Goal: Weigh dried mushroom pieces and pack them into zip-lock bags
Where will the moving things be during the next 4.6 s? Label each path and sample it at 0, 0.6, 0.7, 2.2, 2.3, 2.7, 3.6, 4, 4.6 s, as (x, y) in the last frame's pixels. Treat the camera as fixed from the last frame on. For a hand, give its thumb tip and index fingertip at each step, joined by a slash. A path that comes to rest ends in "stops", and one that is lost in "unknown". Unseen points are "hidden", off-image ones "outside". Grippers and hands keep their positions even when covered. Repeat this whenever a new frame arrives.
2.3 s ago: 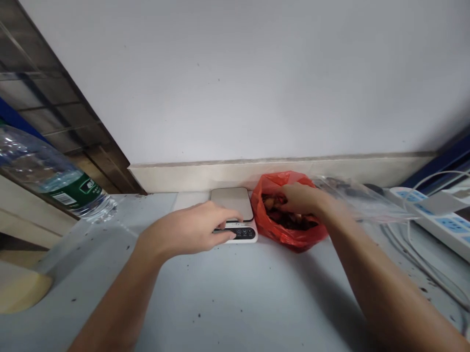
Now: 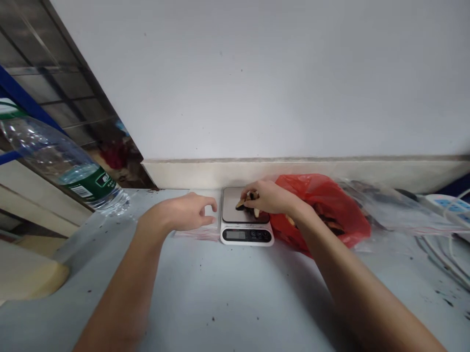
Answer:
dark dried mushroom piece: hidden hidden hidden hidden hidden (304, 199) (311, 199) (307, 196) (255, 186)
left hand: (212, 219)/(211, 217) (212, 220)/(210, 220) (212, 221)/(209, 222) (217, 228)/(217, 226) (219, 229)/(218, 226) (217, 228)/(219, 224) (218, 226)/(223, 218) (221, 230)/(224, 217) (217, 226)/(222, 214)
right hand: (248, 204)/(240, 207) (254, 200)/(244, 191) (261, 198)/(252, 192) unknown

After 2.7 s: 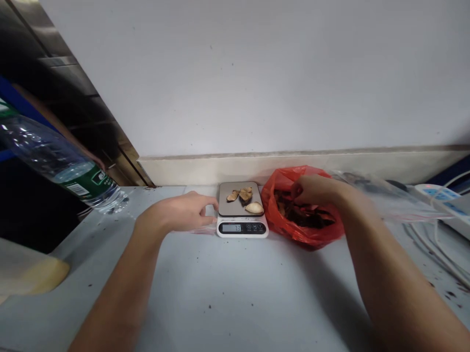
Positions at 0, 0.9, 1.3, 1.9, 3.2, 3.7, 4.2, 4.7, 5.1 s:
clear zip-lock bag: hidden hidden hidden (195, 224) (196, 218) (209, 190) (211, 191) (221, 194) (209, 200)
dark dried mushroom piece: (297, 192) (303, 192) (300, 188) (249, 180) (246, 192) stops
left hand: (212, 221)/(215, 218) (213, 220)/(218, 212) (216, 223)/(220, 211) (212, 220)/(218, 209) (183, 223)/(194, 225) (206, 190)/(200, 185) (212, 179)/(206, 172) (234, 222)/(233, 164) (211, 216)/(219, 183)
right hand: (299, 206)/(297, 206) (307, 204)/(297, 202) (301, 198)/(295, 200) (244, 189)/(241, 186) (297, 202)/(292, 203) (233, 186)/(220, 181) (222, 189)/(221, 199) (220, 191)/(230, 191) (247, 204)/(242, 175)

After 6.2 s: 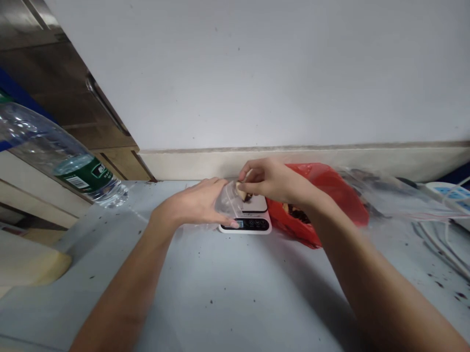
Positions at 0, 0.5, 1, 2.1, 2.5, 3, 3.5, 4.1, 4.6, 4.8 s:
clear zip-lock bag: (224, 202) (211, 201) (214, 200) (218, 195) (215, 197) (216, 198) (216, 200) (219, 195) (234, 197) (260, 194)
bunch of dried mushroom slices: (242, 193) (239, 191) (243, 191) (231, 193) (244, 195) (244, 195) (250, 186) (227, 191) (236, 221) (266, 217)
left hand: (238, 224)/(229, 199) (230, 211)/(215, 190) (233, 215)/(220, 192) (246, 205)/(235, 183) (233, 210)/(223, 183) (236, 211)/(222, 188) (233, 214)/(222, 192) (251, 203)/(240, 175) (257, 192)/(260, 169) (251, 174)/(249, 170)
right hand: (242, 190)/(241, 187) (231, 201)/(229, 178) (241, 199)/(237, 198) (221, 180)/(219, 182) (264, 199)/(250, 190) (240, 182)/(235, 177) (254, 197)/(243, 194) (232, 178)/(241, 186) (252, 182)/(265, 182) (252, 169)/(279, 168)

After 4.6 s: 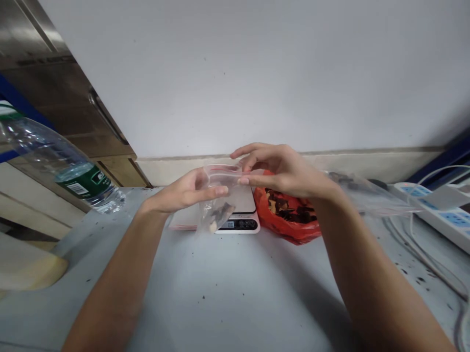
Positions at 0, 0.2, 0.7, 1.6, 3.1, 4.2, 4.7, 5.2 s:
clear zip-lock bag: (220, 197) (243, 194) (247, 188) (241, 188) (240, 196) (377, 188) (371, 186) (371, 186)
bunch of dried mushroom slices: (221, 216) (246, 212) (250, 205) (244, 203) (239, 210) (358, 171) (354, 175) (354, 175)
left hand: (239, 191)/(245, 173) (235, 176)/(235, 174) (235, 186)/(223, 174) (232, 174)/(227, 185) (222, 181)/(219, 197) (303, 198)/(302, 206) (271, 196)/(272, 202) (278, 223)/(278, 214)
right hand: (233, 183)/(247, 184) (233, 172)/(258, 171) (241, 164)/(270, 167) (248, 169)/(252, 160) (262, 176)/(268, 181) (358, 204)/(342, 183) (306, 218)/(286, 208) (300, 213)/(276, 198)

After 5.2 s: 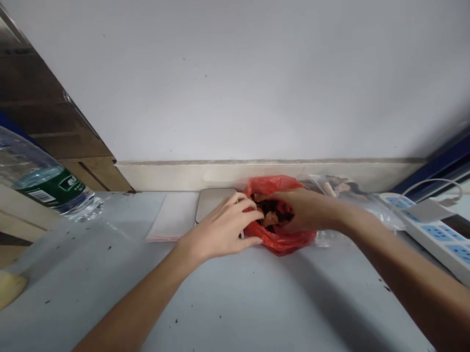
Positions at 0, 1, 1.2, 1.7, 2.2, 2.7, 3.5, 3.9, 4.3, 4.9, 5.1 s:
clear zip-lock bag: (174, 216) (174, 216) (174, 216) (174, 216) (174, 216) (174, 216) (167, 222) (168, 223) (168, 223) (168, 212) (168, 212)
bunch of dried mushroom slices: hidden hidden hidden (269, 210) (258, 182) (213, 205) (220, 208) stops
pale mushroom slice with dark edge: hidden hidden hidden hidden hidden hidden (216, 218) (216, 218) (216, 218) (216, 218) (211, 262)
left hand: (259, 238)/(260, 228) (266, 243)/(254, 245) (263, 243)/(260, 246) (248, 222)/(244, 227) (199, 209)/(204, 197) (177, 228)/(184, 213) (155, 225)/(171, 226) (160, 224)/(171, 226) (160, 224)/(172, 227) (205, 256)/(219, 242) (213, 270)/(228, 256)
right hand: (284, 226)/(261, 208) (314, 243)/(313, 244) (289, 230)/(274, 216) (279, 216)/(263, 224) (248, 187)/(247, 193) (215, 211)/(204, 209) unknown

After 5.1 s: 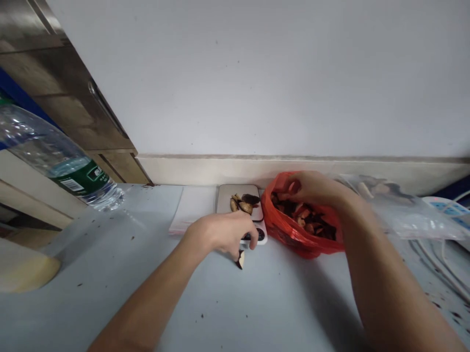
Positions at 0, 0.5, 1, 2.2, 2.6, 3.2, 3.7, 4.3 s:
clear zip-lock bag: (193, 207) (193, 207) (193, 207) (198, 197) (217, 192) (215, 195) (215, 195) (210, 198)
pale mushroom slice with dark edge: (240, 259) (238, 196) (237, 197) hidden hidden hidden hidden hidden
dried mushroom piece: hidden hidden hidden hidden hidden (289, 194) (290, 188) (251, 199)
left hand: (236, 267)/(250, 253) (238, 201)/(242, 203) (231, 196)/(235, 195) (200, 182)/(202, 176) (236, 224)/(230, 156) (227, 212)/(228, 170) (229, 212)/(230, 172) (222, 217)/(224, 179)
right hand: (289, 198)/(282, 198) (280, 177)/(272, 173) (295, 204)/(284, 207) (213, 191)/(208, 197) (215, 178)/(234, 186) (297, 200)/(291, 203) (295, 198)/(289, 200) (253, 181)/(257, 189)

